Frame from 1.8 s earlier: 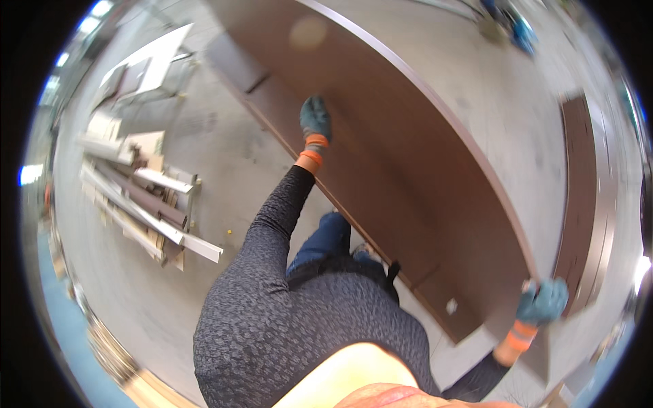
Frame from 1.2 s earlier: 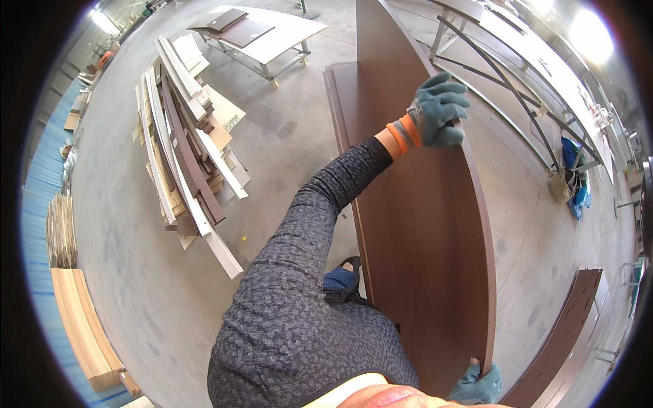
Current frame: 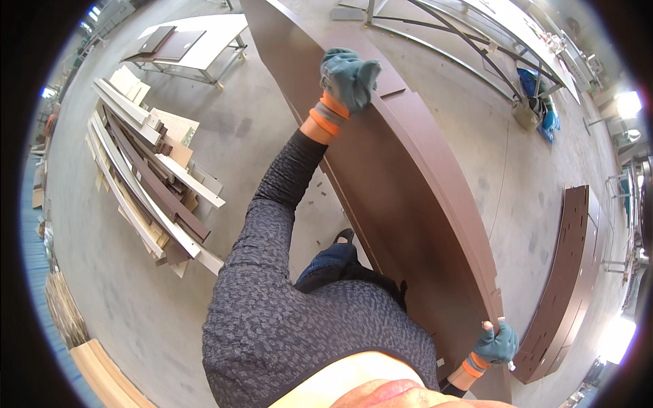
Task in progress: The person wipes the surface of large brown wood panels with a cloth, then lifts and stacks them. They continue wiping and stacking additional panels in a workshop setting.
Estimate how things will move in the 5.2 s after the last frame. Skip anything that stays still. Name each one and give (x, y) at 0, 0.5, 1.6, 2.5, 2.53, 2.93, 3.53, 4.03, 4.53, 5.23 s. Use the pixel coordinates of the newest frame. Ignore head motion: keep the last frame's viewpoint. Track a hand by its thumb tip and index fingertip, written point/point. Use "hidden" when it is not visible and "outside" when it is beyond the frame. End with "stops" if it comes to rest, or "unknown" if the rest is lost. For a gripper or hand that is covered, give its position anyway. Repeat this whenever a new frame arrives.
large brown wood panel: (393, 199) (439, 292) (360, 329) (297, 278) (294, 278) (306, 281) (331, 289) (332, 285) (337, 297) (318, 269)
left hand: (374, 66)/(368, 84) (330, 84)/(314, 72) (263, 208)/(266, 202) (239, 258)/(242, 253) (238, 257)/(241, 253) (221, 250)/(237, 253) (216, 249)/(233, 254) unknown
right hand: (487, 321)/(498, 327) (465, 328)/(477, 346) (359, 375)/(365, 376) (310, 367)/(320, 367) (313, 365)/(322, 366) (392, 296)/(398, 297) (399, 273)/(404, 276) (400, 271)/(404, 276) (417, 283)/(419, 288) (426, 299)/(425, 307)

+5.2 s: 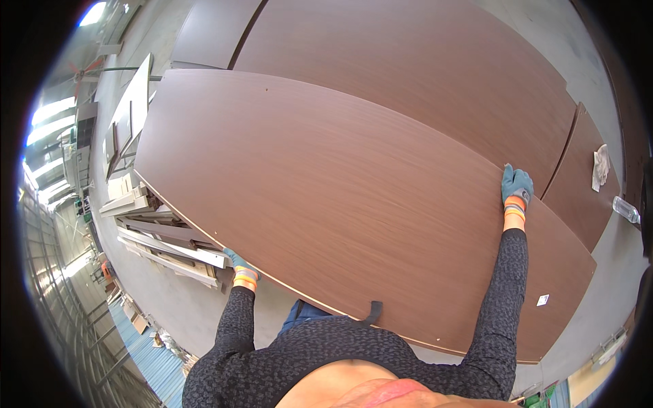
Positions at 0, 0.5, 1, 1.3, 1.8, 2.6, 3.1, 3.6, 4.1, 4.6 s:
large brown wood panel: (342, 204) (343, 192) (337, 180) (333, 181) (355, 169) (346, 168) (338, 181) (366, 208) (423, 287) (499, 361)
left hand: (226, 245)/(250, 239) (230, 238)/(252, 234) (245, 222)/(266, 214) (244, 228)/(263, 217) (257, 219)/(273, 209) (247, 213)/(267, 210) (237, 216)/(259, 204) (225, 215)/(255, 205) (245, 208)/(281, 200) (375, 263)/(404, 254)
right hand: (508, 164)/(514, 178) (514, 165)/(520, 180) (522, 164)/(529, 178) (511, 158)/(518, 165) (510, 154)/(517, 159) (494, 135)/(506, 158) (505, 145)/(514, 167) (568, 213)/(564, 221) (563, 356)/(555, 346) outside/(520, 406)

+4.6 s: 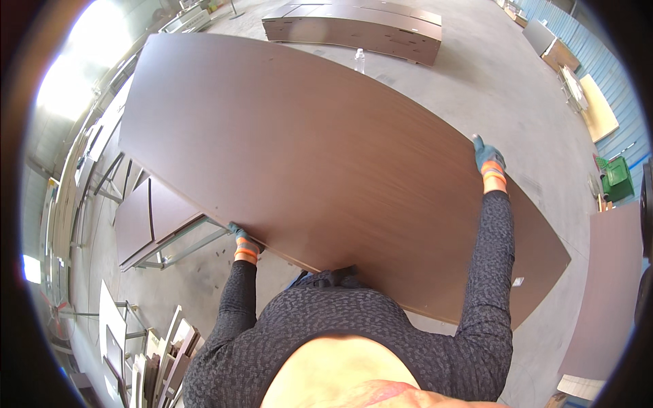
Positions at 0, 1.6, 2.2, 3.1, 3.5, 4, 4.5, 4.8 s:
large brown wood panel: (337, 168) (508, 140) (488, 81) (426, 31) (403, 18) (380, 12) (368, 6) (365, 5)
left hand: (229, 220)/(255, 218) (452, 121)/(452, 137) (438, 75)/(443, 89) (377, 42)/(387, 52) (360, 32)/(368, 40) (344, 28)/(352, 34) (335, 18)/(342, 24) (333, 16)/(340, 22)
right hand: (475, 135)/(483, 152) (582, 218)/(578, 238) (561, 121)/(563, 135) (468, 20)/(474, 27) (435, 4)/(440, 9) outside/(414, 0) outside outside

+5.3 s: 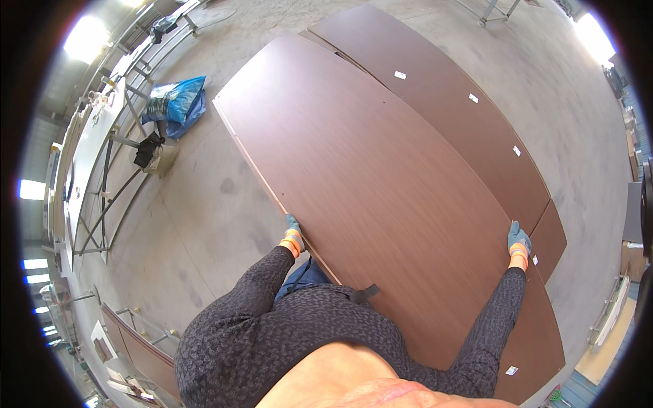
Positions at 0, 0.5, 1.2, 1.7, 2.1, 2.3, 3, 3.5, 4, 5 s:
large brown wood panel: (393, 209) (393, 191) (420, 220) (421, 215) (418, 210) (416, 207) (374, 181) (418, 210) (415, 209) (407, 209)
left hand: (293, 211)/(311, 223) (286, 191)/(306, 200) (282, 177)/(291, 186) (290, 178)/(296, 189) (288, 177)/(293, 187) (289, 174)/(292, 182) (287, 177)/(294, 191) (288, 177)/(294, 186) (289, 176)/(294, 185) (294, 180)/(300, 188)
right hand: (518, 221)/(519, 237) (505, 206)/(507, 224) (491, 199)/(492, 214) (478, 197)/(477, 213) (472, 189)/(473, 204) (469, 183)/(470, 197) (468, 189)/(473, 197) (464, 182)/(468, 191) (468, 185)/(469, 199) (469, 193)/(473, 204)

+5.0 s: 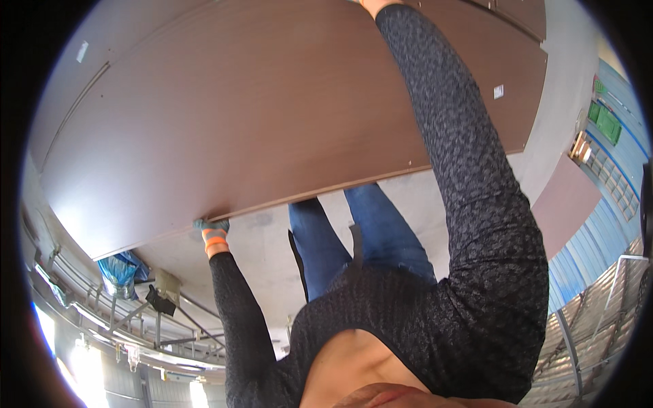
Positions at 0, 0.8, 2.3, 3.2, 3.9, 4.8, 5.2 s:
large brown wood panel: (286, 102) (283, 109) (283, 109) (529, 133) (541, 134) stops
left hand: (197, 208)/(206, 197) (197, 238)/(205, 241) (481, 181)/(466, 180) (516, 139)/(524, 123) (514, 135)/(525, 119) (531, 102)/(537, 84) (531, 89)/(534, 71)
right hand: outside (286, 196)/(277, 178) (483, 189)/(474, 189) (503, 153)/(493, 155) (509, 155)/(500, 160) stops

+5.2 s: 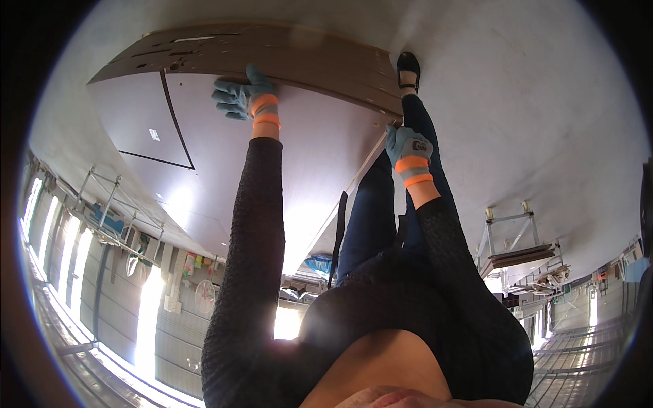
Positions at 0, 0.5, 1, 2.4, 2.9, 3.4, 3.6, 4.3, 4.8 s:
large brown wood panel: (265, 194) (266, 188) (251, 219) (267, 154) (267, 154) (267, 154) (267, 154) (276, 269) (277, 269)
left hand: (252, 65)/(216, 87) (259, 57)/(221, 78) (277, 151)/(261, 162) (366, 271)/(372, 266) (348, 267)/(353, 263) (306, 271)/(311, 267) (298, 270)/(305, 265) (291, 270)/(297, 267) (291, 270)/(295, 268)
right hand: (388, 126)/(398, 140) (395, 122)/(405, 135) (404, 91)/(410, 105) (320, 223)/(323, 223) (291, 262)/(289, 256) (270, 261)/(269, 257) (261, 259)/(259, 256) (244, 255)/(237, 251) (243, 257)/(238, 253)

